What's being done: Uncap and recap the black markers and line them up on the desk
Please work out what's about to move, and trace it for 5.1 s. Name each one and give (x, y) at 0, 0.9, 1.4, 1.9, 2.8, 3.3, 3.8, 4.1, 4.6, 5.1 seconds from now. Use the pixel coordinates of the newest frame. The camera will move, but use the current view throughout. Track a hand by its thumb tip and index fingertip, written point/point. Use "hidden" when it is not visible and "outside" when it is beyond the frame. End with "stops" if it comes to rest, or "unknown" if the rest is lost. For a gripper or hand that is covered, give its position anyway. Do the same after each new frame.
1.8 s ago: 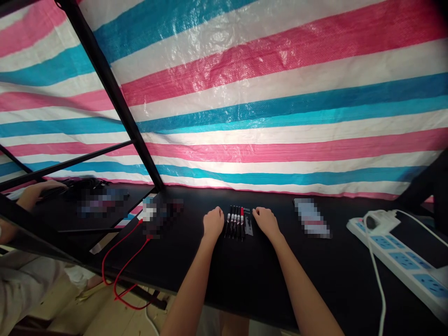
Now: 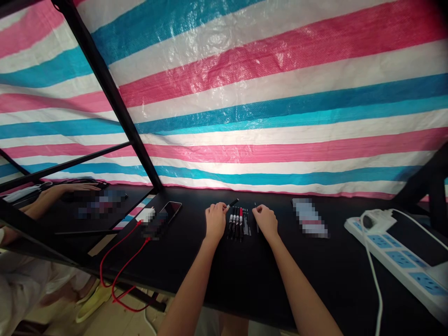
black marker: (226, 208) (229, 211) (230, 211) (231, 211) (221, 205) (211, 214) (206, 215) stops
black marker: (231, 223) (231, 223) (231, 223) (231, 223) (231, 223) (231, 223) (231, 223) (232, 222) (229, 218) (229, 212)
thin ink refill: hidden hidden hidden hidden hidden hidden hidden (254, 216) (256, 211) (257, 202)
left hand: (226, 208)/(226, 209) (230, 210)/(230, 211) (231, 211)/(231, 211) (231, 211)/(232, 212) (220, 206)/(220, 206) (212, 211)/(211, 212) (228, 212)/(222, 210) (231, 217)/(227, 218) (228, 216)/(225, 219) (231, 211)/(231, 213)
right hand: (256, 210)/(256, 213) (265, 199)/(263, 200) (266, 200)/(264, 200) (265, 200)/(264, 200) (249, 213)/(252, 216) (251, 218)/(252, 219) (252, 219)/(253, 218) (257, 218)/(258, 218) (254, 207)/(253, 213) (260, 200)/(255, 200)

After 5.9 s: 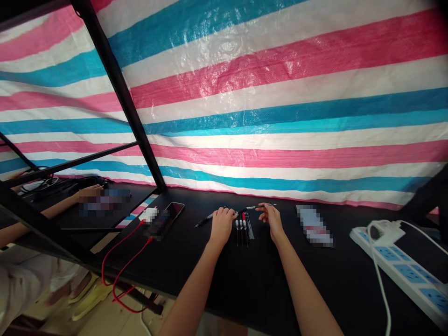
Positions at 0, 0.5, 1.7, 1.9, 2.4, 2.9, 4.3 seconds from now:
black marker: (234, 216) (228, 212) (215, 215) (214, 215) stops
black marker: (237, 228) (237, 228) (237, 228) (237, 228) (237, 228) (233, 224) (235, 215)
thin ink refill: hidden hidden hidden hidden hidden (253, 223) (261, 207)
left hand: (235, 215)/(235, 217) (229, 211)/(229, 212) (217, 214)/(216, 213) (217, 215)/(216, 213) (237, 222)/(232, 223) (233, 221)/(230, 222) (238, 216)/(238, 217)
right hand: (265, 204)/(260, 205) (251, 210)/(246, 212) (252, 221)/(253, 223) (254, 222)/(254, 222) (255, 223)/(255, 222) (255, 221)/(256, 222) (265, 205)/(263, 205)

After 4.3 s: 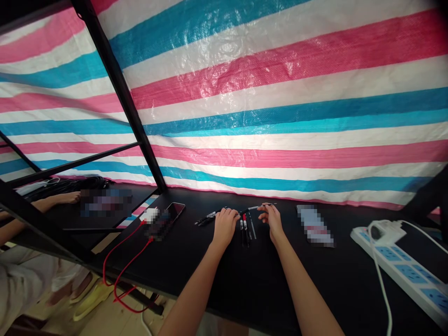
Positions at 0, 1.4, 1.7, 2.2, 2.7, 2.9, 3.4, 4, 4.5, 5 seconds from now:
black marker: (236, 216) (218, 217) (216, 218) stops
black marker: (242, 229) (242, 229) (242, 229) (242, 229) (238, 224) (235, 222) (236, 216) (237, 215) (239, 216) (235, 210)
thin ink refill: hidden (253, 228) (253, 228) (254, 224) (255, 221) (258, 219) (263, 204) (263, 205) (262, 207) hidden
left hand: (238, 216)/(238, 217) (220, 217)/(220, 217) (219, 216)/(219, 215) (236, 217)/(231, 217) (238, 225)/(234, 226) (235, 222)/(233, 225) (238, 216)/(237, 217) (238, 216)/(237, 217) (239, 217)/(239, 217) (236, 213)/(237, 207)
right hand: (266, 205)/(263, 205) (253, 211)/(249, 211) (253, 219)/(255, 217) (256, 223)/(257, 222) (256, 220)/(257, 222) (256, 215)/(256, 220) (268, 201)/(261, 203) (269, 201)/(263, 204) (262, 203)/(256, 205) (256, 209)/(252, 210)

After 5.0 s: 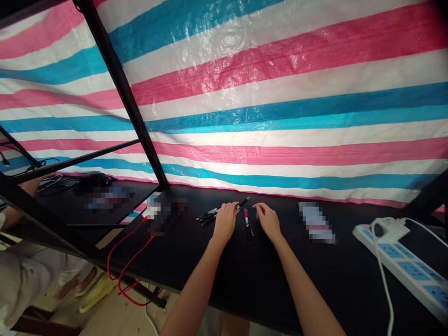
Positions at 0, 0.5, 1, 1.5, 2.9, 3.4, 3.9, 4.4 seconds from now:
black marker: (237, 207) (225, 217) (219, 216) stops
red and black marker: (247, 225) (247, 225) (247, 225) (244, 225) (235, 212) (237, 212) (238, 213) (239, 215)
thin ink refill: (251, 226) (251, 226) (250, 227) (250, 226) (264, 202) (265, 203) stops
left hand: (238, 210)/(239, 204) (227, 216)/(229, 214) (224, 214)/(227, 207) (247, 222)/(240, 222) (239, 214)/(239, 211) (240, 214)/(240, 212) stops
right hand: (258, 206)/(254, 207) (253, 214)/(252, 216) (249, 220)/(251, 221) (251, 222)/(253, 221) (268, 200)/(265, 201) stops

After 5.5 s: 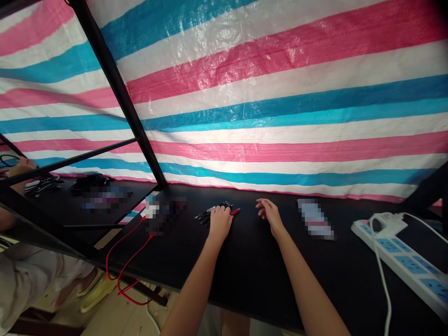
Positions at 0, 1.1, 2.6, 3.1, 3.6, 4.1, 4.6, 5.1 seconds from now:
red and black marker: (225, 218) (222, 219) (237, 214) (237, 214) (238, 215) (242, 223) (243, 227) (243, 227)
thin ink refill: hidden hidden hidden (252, 204) (263, 218) (250, 226) (248, 227) (248, 229)
left hand: (232, 215)/(230, 214) (244, 222)/(241, 224) (242, 213)/(239, 214) (242, 214)/(241, 211) (239, 207)/(239, 212) (243, 214)/(240, 221) (224, 213)/(222, 210) (227, 213)/(223, 212)
right hand: (261, 201)/(257, 201) (247, 216)/(251, 221) (250, 204)/(243, 206) (257, 201)/(252, 200) (266, 199)/(261, 206) (248, 208)/(245, 211) (246, 215)/(244, 212) (248, 213)/(244, 213)

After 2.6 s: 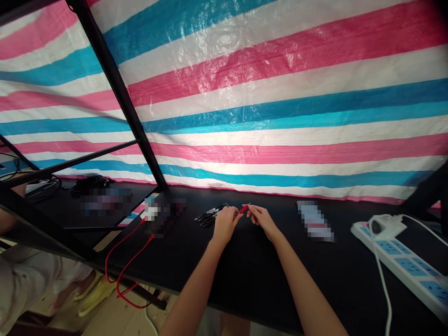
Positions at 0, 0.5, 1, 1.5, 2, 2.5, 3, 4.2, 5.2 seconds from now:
black marker: (218, 218) (218, 218) (218, 218) (218, 218) (219, 217) (219, 216) (236, 215) (237, 221) (238, 229)
red and black marker: (237, 216) (237, 216) (238, 217) (242, 225) (243, 229) stops
thin ink refill: hidden (252, 206) (263, 220) (250, 228) (248, 229) (248, 231) (248, 231) (248, 231) hidden
left hand: (242, 215)/(238, 215) (242, 215)/(241, 212) (239, 209)/(239, 213) (243, 216)/(240, 223) (224, 215)/(222, 212) (227, 215)/(223, 214) (241, 215)/(238, 214) (237, 219)/(234, 224) (239, 219)/(236, 224)
right hand: (250, 206)/(243, 207) (257, 202)/(252, 202) (265, 201)/(261, 207) (248, 210)/(245, 213) (246, 217)/(244, 214) (247, 215)/(244, 215) (250, 204)/(244, 203) (253, 205)/(252, 214) (246, 217)/(243, 214)

